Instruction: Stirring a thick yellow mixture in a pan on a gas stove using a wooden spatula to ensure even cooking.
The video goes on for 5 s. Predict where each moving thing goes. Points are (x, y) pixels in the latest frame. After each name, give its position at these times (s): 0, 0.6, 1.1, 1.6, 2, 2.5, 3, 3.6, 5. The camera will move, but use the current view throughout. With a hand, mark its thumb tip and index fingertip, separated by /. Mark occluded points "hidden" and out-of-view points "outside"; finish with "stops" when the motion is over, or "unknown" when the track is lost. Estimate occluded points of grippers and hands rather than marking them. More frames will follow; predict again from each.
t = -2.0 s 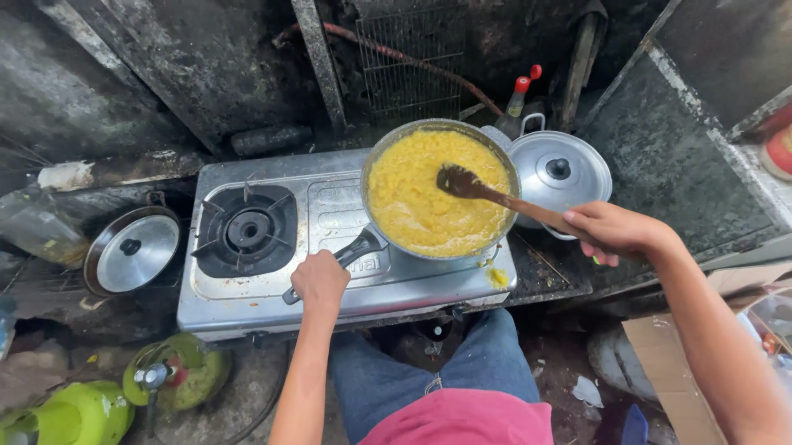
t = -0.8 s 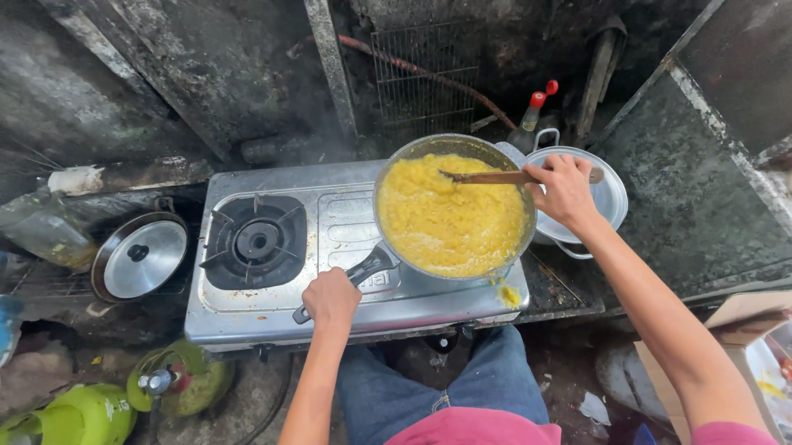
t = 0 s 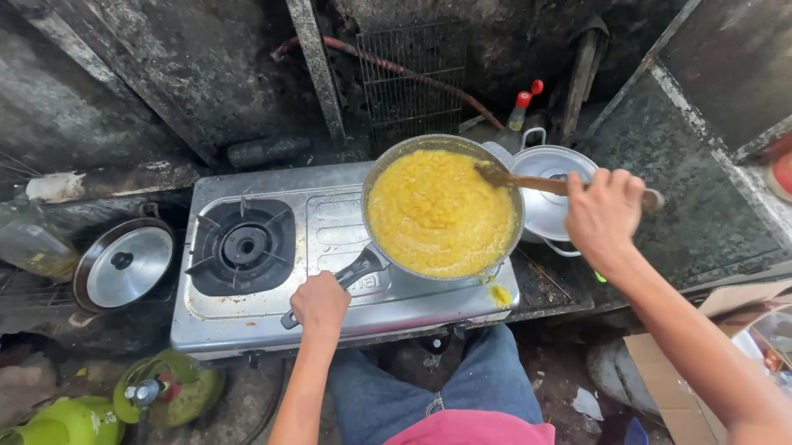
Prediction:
wooden spatula: (554, 187) (490, 179) (501, 205) (567, 210) (536, 181) (492, 191) (506, 210) (563, 233) (535, 231)
right hand: (586, 198)/(578, 181) (505, 187)/(502, 174) (516, 210)/(521, 200) (592, 208)/(602, 207) (547, 179)/(556, 181) (492, 197)/(500, 190) (506, 216)/(513, 208) (583, 236)/(602, 234) (551, 239)/(561, 230)

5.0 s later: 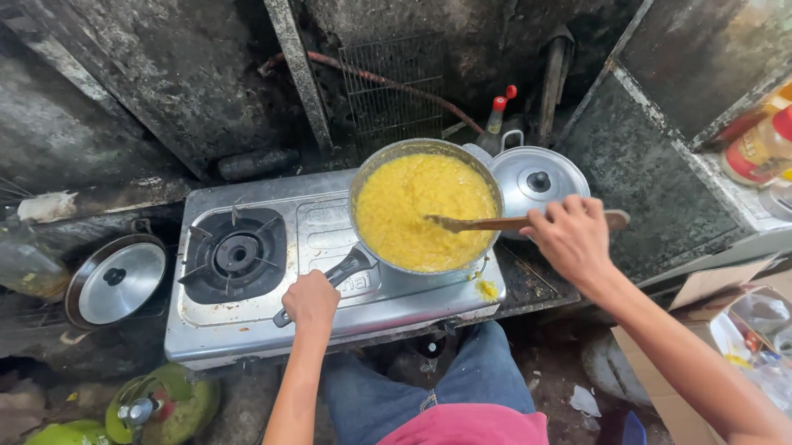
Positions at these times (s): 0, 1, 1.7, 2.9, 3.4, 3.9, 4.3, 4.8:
wooden spatula: (514, 222) (524, 190) (446, 149) (429, 167) (404, 162) (532, 173) (510, 231) (492, 223)
right hand: (529, 229)/(537, 220) (557, 209)/(556, 209) (464, 142)/(466, 136) (445, 148)/(451, 149) (411, 143)/(423, 151) (537, 181)/(566, 155) (513, 235)/(536, 242) (486, 220)/(514, 233)

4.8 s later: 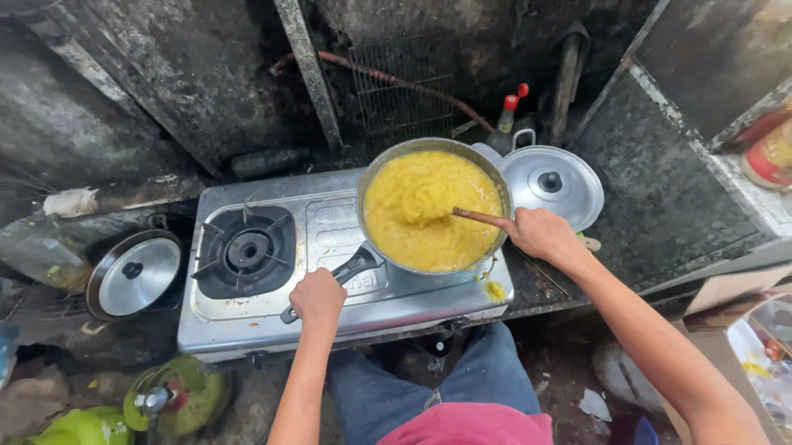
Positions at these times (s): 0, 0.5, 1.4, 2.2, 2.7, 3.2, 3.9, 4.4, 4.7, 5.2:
wooden spatula: (500, 222) (512, 210) (517, 188) (521, 232) (564, 216) (512, 234) (533, 235) (534, 211) (488, 205) (479, 241)
right hand: (493, 220)/(523, 233) (540, 213)/(551, 234) (522, 197)/(542, 189) (542, 243)/(553, 232) (579, 227)/(609, 225) (516, 248)/(534, 240) (558, 252)/(583, 242) (545, 226)/(556, 215) (498, 217)/(509, 207) (489, 247)/(498, 242)

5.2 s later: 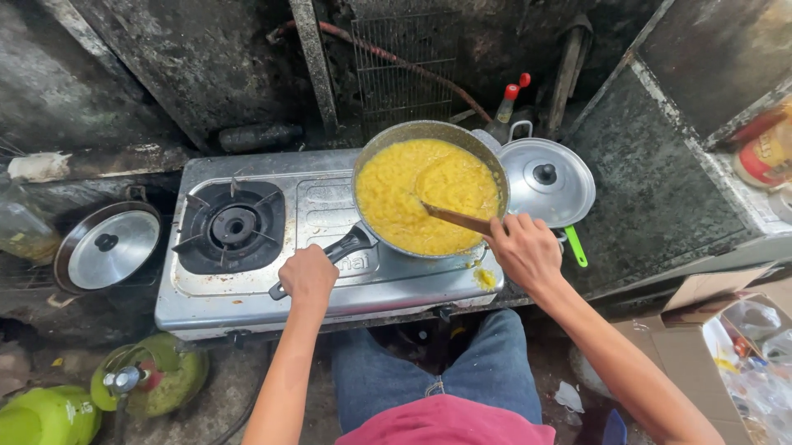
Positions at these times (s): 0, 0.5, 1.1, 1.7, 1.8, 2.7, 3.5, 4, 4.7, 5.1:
wooden spatula: (479, 225) (526, 222) (479, 203) (493, 247) (510, 243) (505, 237) (504, 203) (570, 208) (497, 224) (478, 219)
right hand: (488, 232)/(498, 226) (568, 249)/(582, 235) (485, 217)/(500, 210) (512, 260)/(519, 248) (534, 258)/(540, 243) (521, 249)/(534, 241) (539, 213)/(544, 234) (603, 224)/(597, 206) (514, 235)/(509, 228) (514, 233)/(506, 230)

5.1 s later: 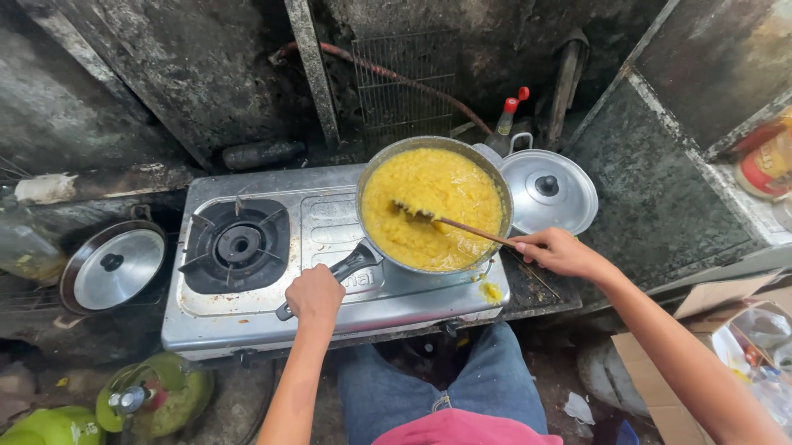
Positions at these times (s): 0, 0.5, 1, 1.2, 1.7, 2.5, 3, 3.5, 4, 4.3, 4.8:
wooden spatula: (480, 232) (514, 227) (562, 219) (545, 210) (495, 206) (553, 197) (485, 200) (497, 221) (540, 214) (575, 184) (558, 212)
right hand: (516, 247)/(508, 243) (566, 244)/(548, 241) (588, 237)/(584, 218) (566, 226)/(558, 213) (505, 216)/(507, 205) (573, 205)/(571, 190) (491, 205)/(488, 197) (510, 229)/(508, 217) (584, 221)/(572, 195) (589, 193)/(631, 179) (576, 211)/(595, 199)

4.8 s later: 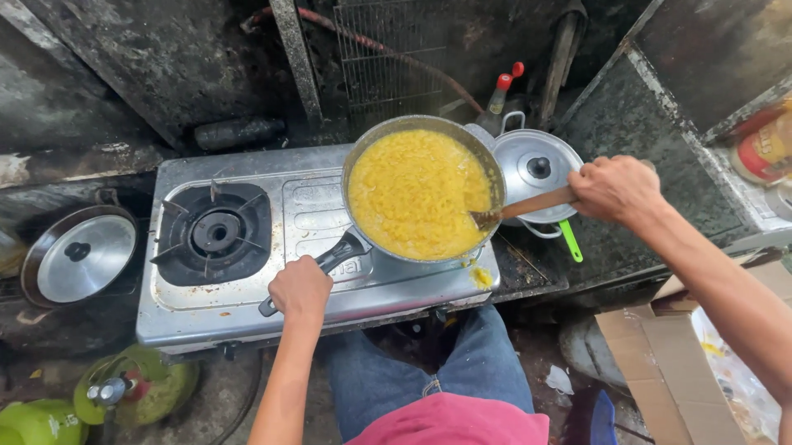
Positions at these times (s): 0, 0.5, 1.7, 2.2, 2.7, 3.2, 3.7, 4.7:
wooden spatula: (552, 198) (515, 234) (530, 202) (537, 181) (487, 173) (492, 185) (491, 199) (576, 184)
right hand: (571, 197)/(590, 185) (532, 246)/(546, 239) (567, 213)/(590, 244) (545, 196)/(560, 180) (497, 182)/(502, 168) (503, 194)/(506, 181) (518, 210)/(522, 193) (596, 197)/(621, 191)

